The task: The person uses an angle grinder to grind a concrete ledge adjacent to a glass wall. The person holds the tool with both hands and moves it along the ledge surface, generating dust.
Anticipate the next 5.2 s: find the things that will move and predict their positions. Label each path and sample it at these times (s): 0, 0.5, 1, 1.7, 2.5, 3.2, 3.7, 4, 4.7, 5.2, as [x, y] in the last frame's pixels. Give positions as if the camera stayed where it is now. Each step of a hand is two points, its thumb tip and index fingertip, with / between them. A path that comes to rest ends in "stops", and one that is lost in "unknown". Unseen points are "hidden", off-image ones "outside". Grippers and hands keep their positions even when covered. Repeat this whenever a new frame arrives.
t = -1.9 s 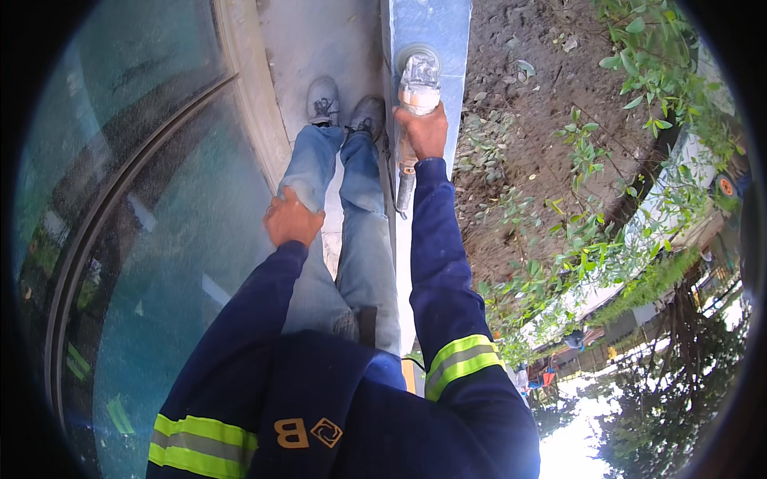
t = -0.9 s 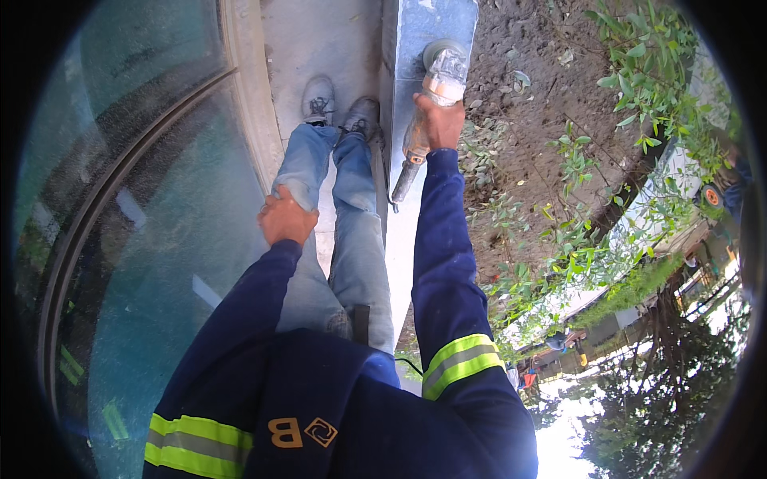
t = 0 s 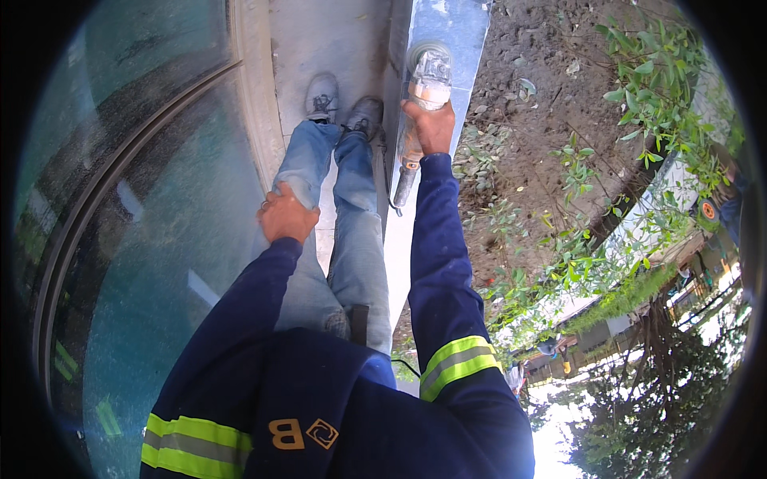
dusty corded angle grinder: [425, 101] [444, 94] [439, 81] [396, 91] [396, 97] [405, 112] [403, 104] [424, 126] [422, 127] [419, 130]
left hand: [312, 210]/[281, 189] [312, 211]/[279, 188] [314, 211]/[283, 184] [361, 165]/[354, 153] [361, 171]/[354, 164] [370, 182]/[362, 174] [381, 177]/[376, 173] [394, 191]/[386, 184] [395, 193]/[391, 188] [391, 196]/[389, 192]
right hand: [405, 101]/[425, 96] [424, 92]/[438, 87] [418, 80]/[439, 81] [379, 86]/[400, 92] [380, 91]/[401, 100] [390, 106]/[412, 112] [386, 105]/[411, 109] [405, 122]/[425, 125] [404, 127]/[426, 127] [402, 130]/[424, 133]

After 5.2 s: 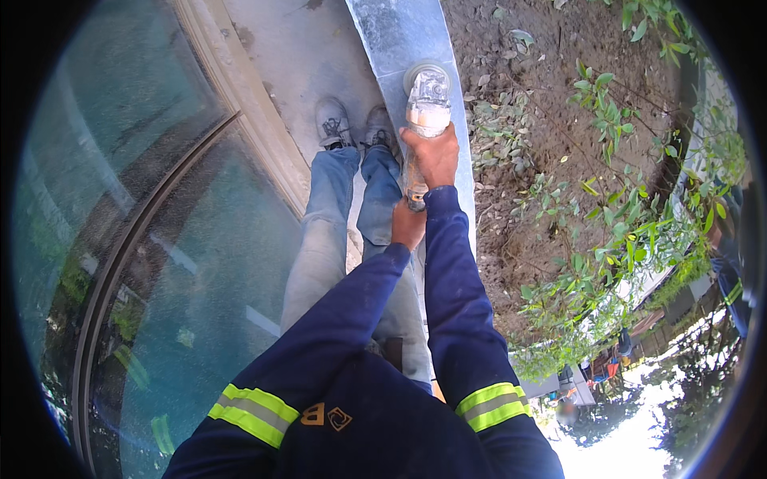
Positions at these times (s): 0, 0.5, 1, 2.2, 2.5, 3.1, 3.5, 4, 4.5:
dusty corded angle grinder: [427, 125] [405, 124] [406, 108] [414, 104] [424, 110] [424, 109] [438, 97] [421, 112] [435, 118]
left hand: [421, 202]/[419, 198] [418, 201]/[415, 199] [416, 187]/[414, 182] [424, 185]/[418, 176] [427, 191]/[422, 182] [428, 189]/[423, 180] [431, 183]/[424, 173] [426, 194]/[420, 184] [422, 202]/[415, 191]
right hand: [402, 130]/[433, 126] [383, 131]/[416, 124] [382, 117]/[416, 109] [383, 112]/[416, 101] [395, 115]/[424, 105] [392, 114]/[423, 105] [408, 100]/[435, 91] [397, 118]/[422, 109] [411, 121]/[431, 113]

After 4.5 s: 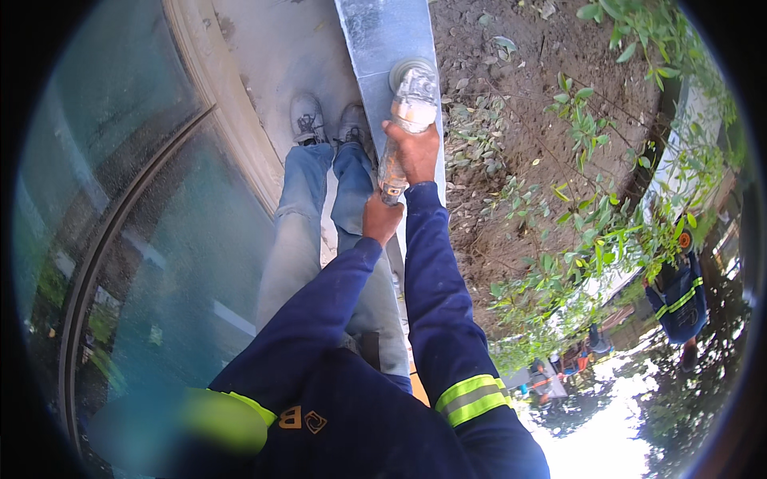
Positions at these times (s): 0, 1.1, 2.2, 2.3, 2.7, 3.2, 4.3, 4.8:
dusty corded angle grinder: [411, 120] [380, 106] [360, 91] [367, 103] [381, 81] [386, 70] [391, 84] [379, 76]
left hand: [395, 201]/[388, 191] [356, 187]/[351, 177] [354, 176]/[347, 167] [357, 187]/[349, 178] [369, 168]/[361, 157] [370, 162]/[363, 151] [365, 171]/[357, 161] [362, 163]/[352, 153]
right hand: [387, 123]/[407, 115] [361, 107]/[383, 106] [340, 98]/[365, 91] [348, 107]/[372, 100] [363, 85]/[385, 80] [366, 77]/[387, 73] [370, 83]/[390, 80] [359, 76]/[380, 76]

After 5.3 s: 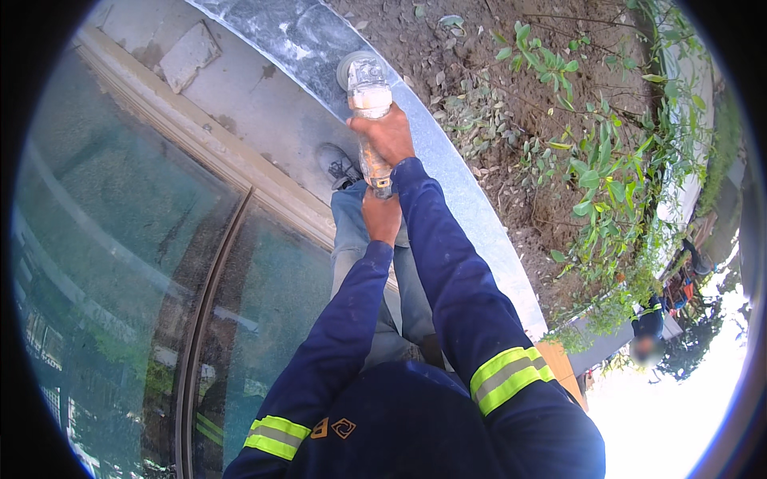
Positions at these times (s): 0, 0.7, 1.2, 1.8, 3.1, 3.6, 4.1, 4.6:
dusty corded angle grinder: [370, 107] [362, 104] [363, 104] [374, 114] [372, 118] [372, 118] [388, 118] [387, 120]
left hand: [391, 190]/[381, 184] [394, 183]/[383, 178] [394, 183]/[383, 178] [395, 194]/[384, 189] [395, 201]/[384, 193] [397, 197]/[387, 190] [401, 203]/[391, 194] [402, 204]/[391, 196]
right hand: [349, 120]/[368, 106] [347, 120]/[361, 104] [345, 118]/[363, 104] [352, 126]/[370, 112] [356, 133]/[372, 118] [356, 132]/[371, 117] [368, 133]/[381, 117] [368, 135]/[382, 120]

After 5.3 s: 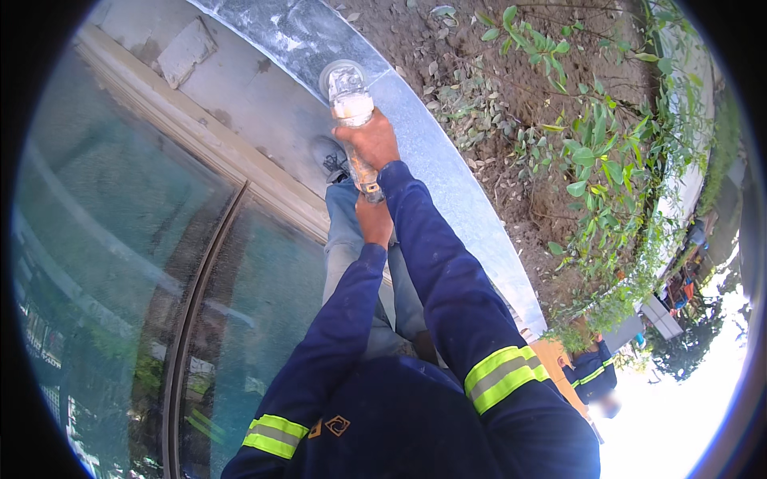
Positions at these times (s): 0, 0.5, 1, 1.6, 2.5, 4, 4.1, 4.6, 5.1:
dusty corded angle grinder: [354, 115] [382, 131] [342, 121] [336, 113] [384, 136] [375, 142] [382, 145] [376, 146] [367, 133]
left hand: [385, 190]/[377, 186] [392, 207]/[377, 200] [365, 166]/[357, 163] [382, 142]/[378, 135] [387, 212]/[377, 201] [386, 215]/[375, 206] [388, 217]/[377, 208] [388, 216]/[377, 208] [384, 207]/[376, 198]
right hand: [333, 132]/[354, 116] [356, 140]/[381, 128] [331, 142]/[363, 132] [325, 139]/[359, 126] [357, 142]/[384, 132] [350, 152]/[376, 139] [355, 152]/[380, 140] [351, 155]/[376, 141] [344, 146]/[371, 132]

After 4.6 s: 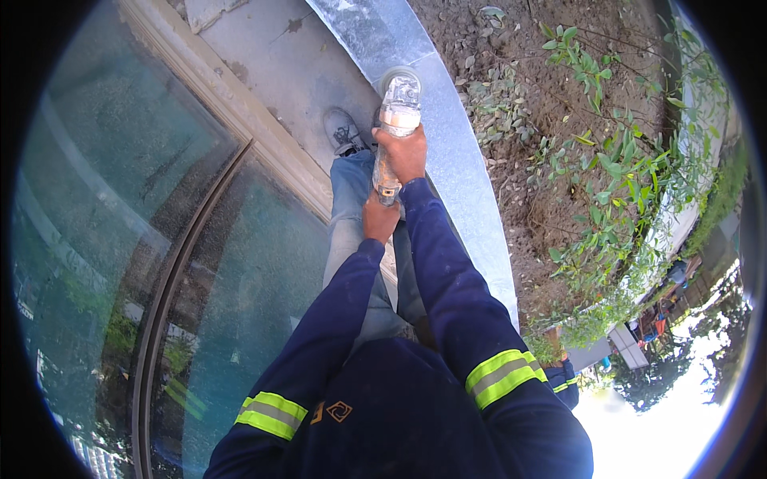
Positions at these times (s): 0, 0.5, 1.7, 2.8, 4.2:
dusty corded angle grinder: [398, 125] [392, 110] [421, 103] [408, 109] [407, 118]
left hand: [395, 197]/[385, 187] [394, 187]/[386, 176] [403, 182]/[395, 172] [403, 185]/[395, 178] [402, 193]/[392, 181]
right hand: [374, 127]/[399, 120] [370, 117]/[396, 109] [396, 105]/[417, 100] [383, 112]/[410, 106] [385, 122]/[408, 113]

